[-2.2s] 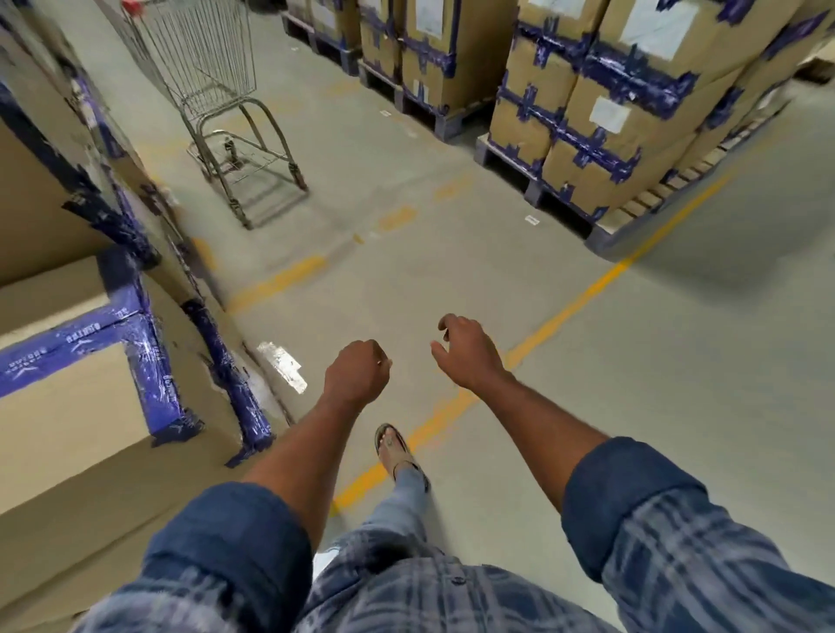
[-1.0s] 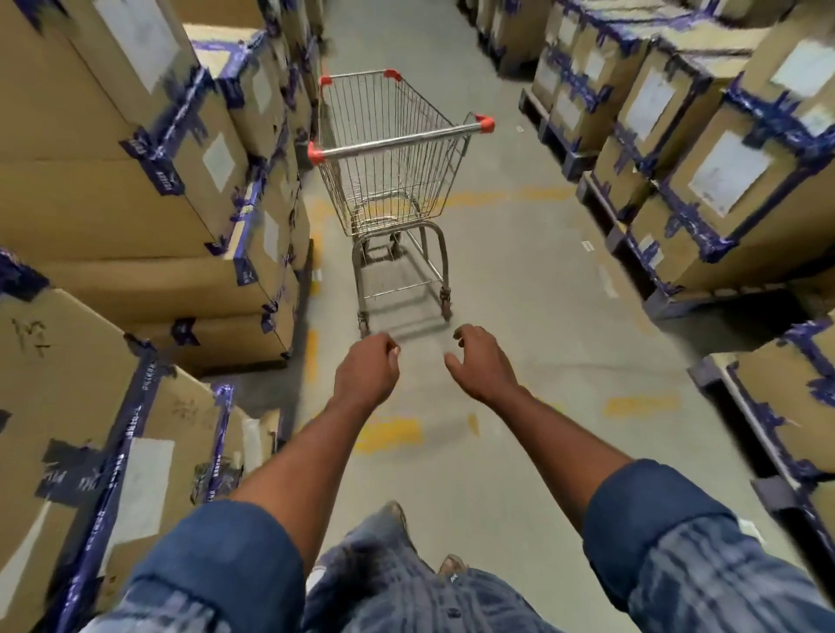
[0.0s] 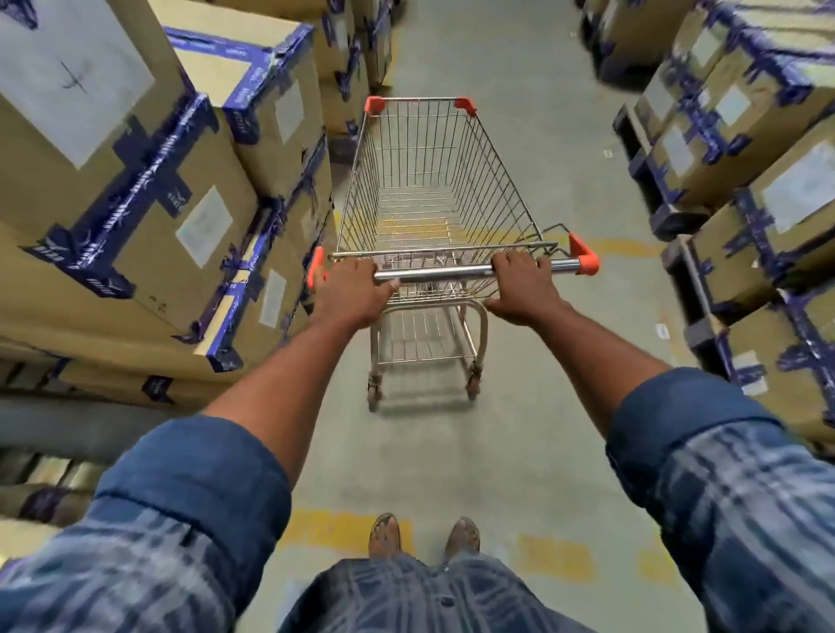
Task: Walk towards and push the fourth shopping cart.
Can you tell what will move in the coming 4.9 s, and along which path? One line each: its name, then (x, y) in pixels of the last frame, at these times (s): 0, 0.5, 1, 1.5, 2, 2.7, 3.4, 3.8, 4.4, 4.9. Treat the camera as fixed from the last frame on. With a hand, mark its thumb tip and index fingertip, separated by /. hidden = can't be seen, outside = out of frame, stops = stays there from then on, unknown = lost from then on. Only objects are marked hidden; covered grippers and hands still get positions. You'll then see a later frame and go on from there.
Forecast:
wire shopping cart with red corners: (428, 232) (434, 239) (466, 263) (530, 328) (569, 394) (581, 522) outside outside outside outside
left hand: (398, 275)/(371, 274) (476, 316)/(440, 326) (483, 358)/(447, 357) (542, 504)/(500, 494) outside outside unknown
right hand: (483, 303)/(497, 271) (572, 293)/(577, 293) (598, 357)/(606, 357) (692, 533)/(702, 528) outside outside unknown

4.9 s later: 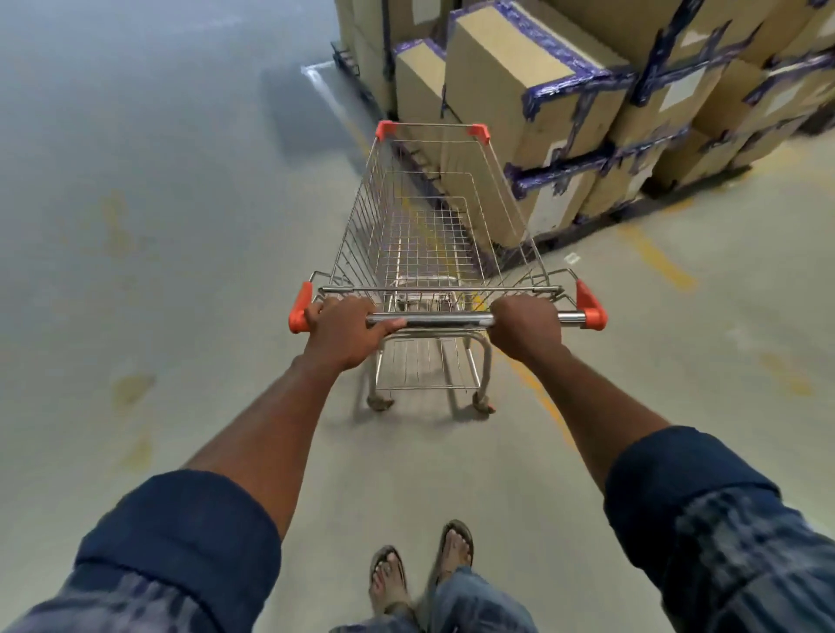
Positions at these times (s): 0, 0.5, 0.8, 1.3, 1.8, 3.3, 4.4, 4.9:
wire shopping cart with red corners: (431, 258) (362, 234) (340, 202) (292, 128) (267, 72) outside outside outside
left hand: (401, 317)/(373, 326) (324, 289)/(311, 288) (312, 251)/(300, 253) (292, 169)/(280, 175) (262, 109)/(254, 116) outside outside outside
right hand: (502, 323)/(506, 329) (398, 280)/(424, 281) (384, 242)/(403, 239) (355, 166)/(372, 163) (315, 100)/(334, 103) outside outside outside

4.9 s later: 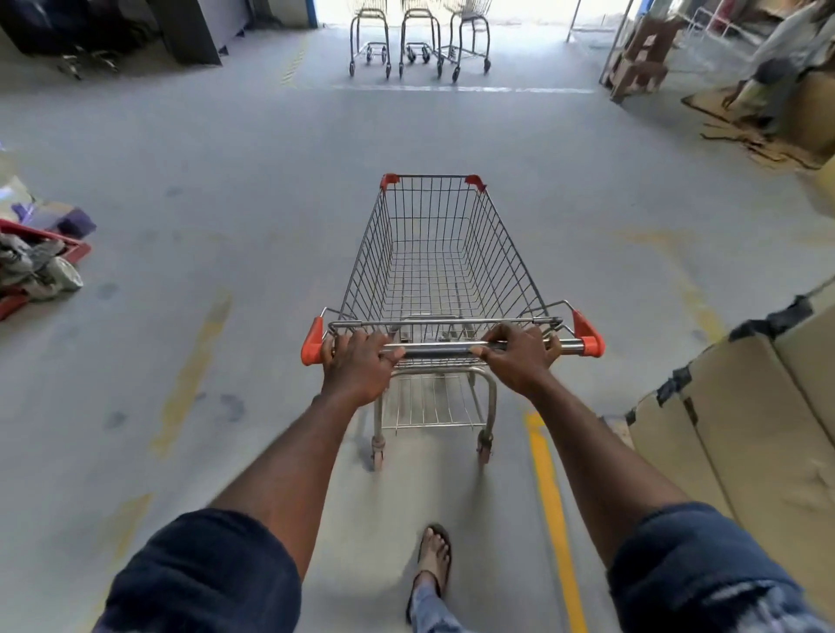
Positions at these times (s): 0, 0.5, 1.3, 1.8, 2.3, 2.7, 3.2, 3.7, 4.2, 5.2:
wire shopping cart with red corners: (431, 294) (437, 209) (467, 125) (479, 89) (488, 61) (500, 43) (515, 29) (525, 15) (528, 6) outside
left hand: (397, 348)/(388, 346) (409, 207)/(404, 211) (442, 91)/(436, 98) (467, 54)/(461, 62) (476, 23)/(472, 30) (489, 7)/(486, 11) outside outside outside outside
right hand: (476, 344)/(487, 344) (464, 203)/(473, 204) (479, 94)/(485, 96) (498, 55)/(502, 54) (502, 26)/(505, 25) (513, 8)/(516, 9) outside outside outside outside

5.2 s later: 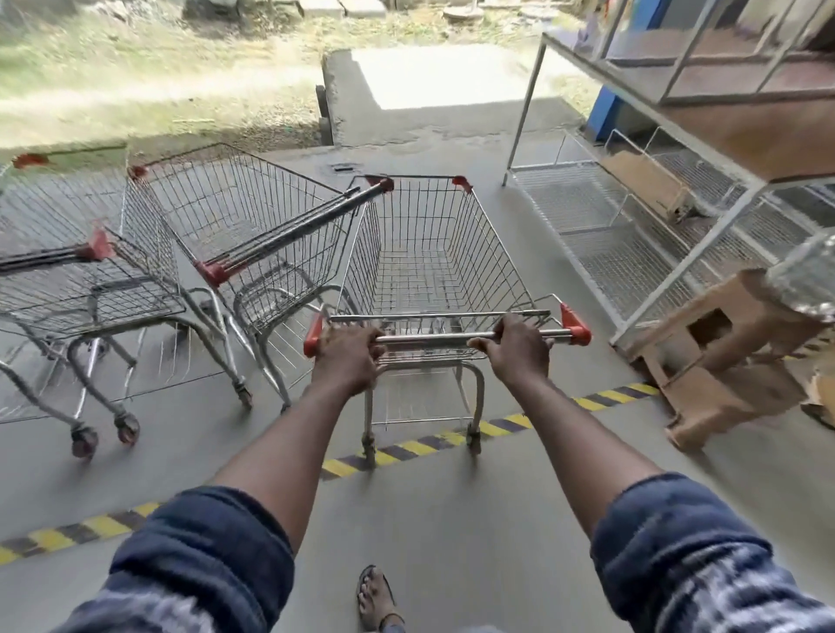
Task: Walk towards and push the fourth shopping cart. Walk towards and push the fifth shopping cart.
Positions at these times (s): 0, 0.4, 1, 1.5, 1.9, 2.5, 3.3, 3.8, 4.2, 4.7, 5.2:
wire shopping cart with red corners: (427, 287) (419, 226) (450, 174) (455, 159) (458, 155) (460, 156) (446, 222) (446, 222) (446, 222) hidden hidden
left hand: (375, 347)/(381, 335) (375, 267)/(381, 264) (429, 216)/(426, 215) (443, 203)/(435, 197) (442, 197)/(434, 188) (431, 224)/(422, 180) (436, 322)/(427, 293) (453, 462)/(458, 420) (555, 608)/(570, 554) outside unknown
right hand: (474, 340)/(496, 333) (463, 271)/(476, 265) (492, 212)/(505, 205) (498, 191)/(513, 188) (500, 190)/(511, 183) (491, 211)/(516, 179) (517, 330)/(531, 317) (528, 492)/(550, 482) outside outside unknown

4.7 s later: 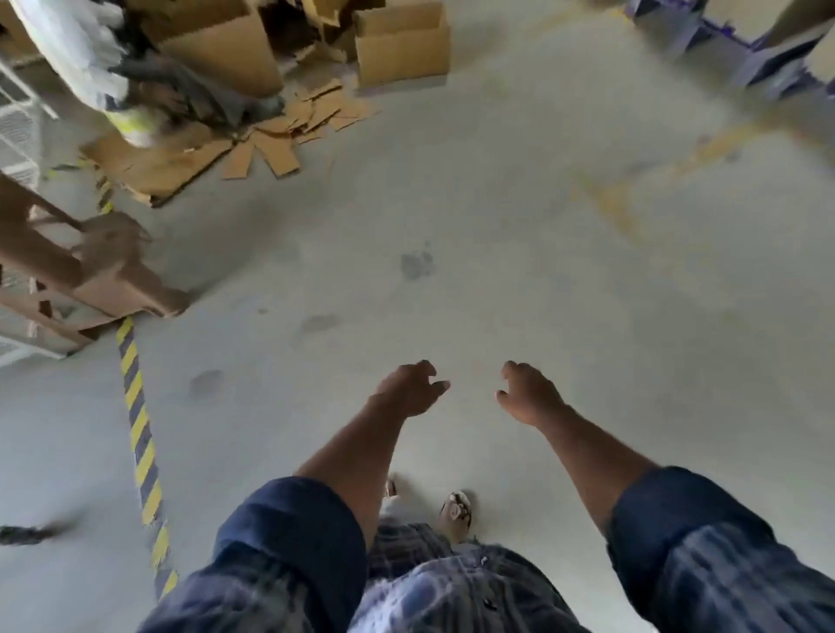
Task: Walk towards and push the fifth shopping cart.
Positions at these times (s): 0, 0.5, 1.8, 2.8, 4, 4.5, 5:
left hand: (447, 384)/(433, 377) (650, 313)/(624, 324) outside outside outside outside outside
right hand: (501, 393)/(508, 379) (699, 350)/(707, 345) outside outside outside outside outside

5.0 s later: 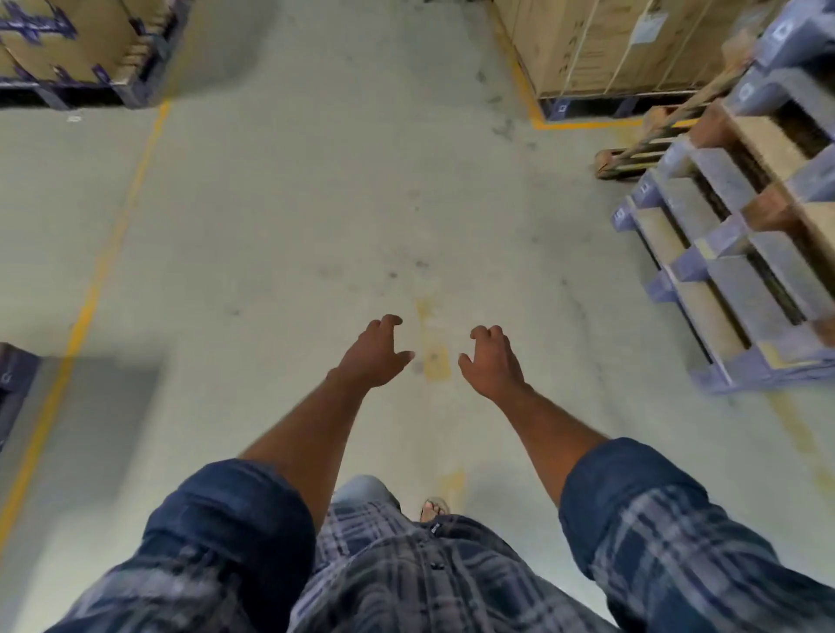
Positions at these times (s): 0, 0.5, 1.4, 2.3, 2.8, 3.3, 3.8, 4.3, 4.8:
left hand: (411, 354)/(394, 322) (396, 160)/(385, 141) outside outside outside outside outside outside outside
right hand: (466, 356)/(475, 338) (439, 157)/(449, 148) outside outside outside outside outside outside outside

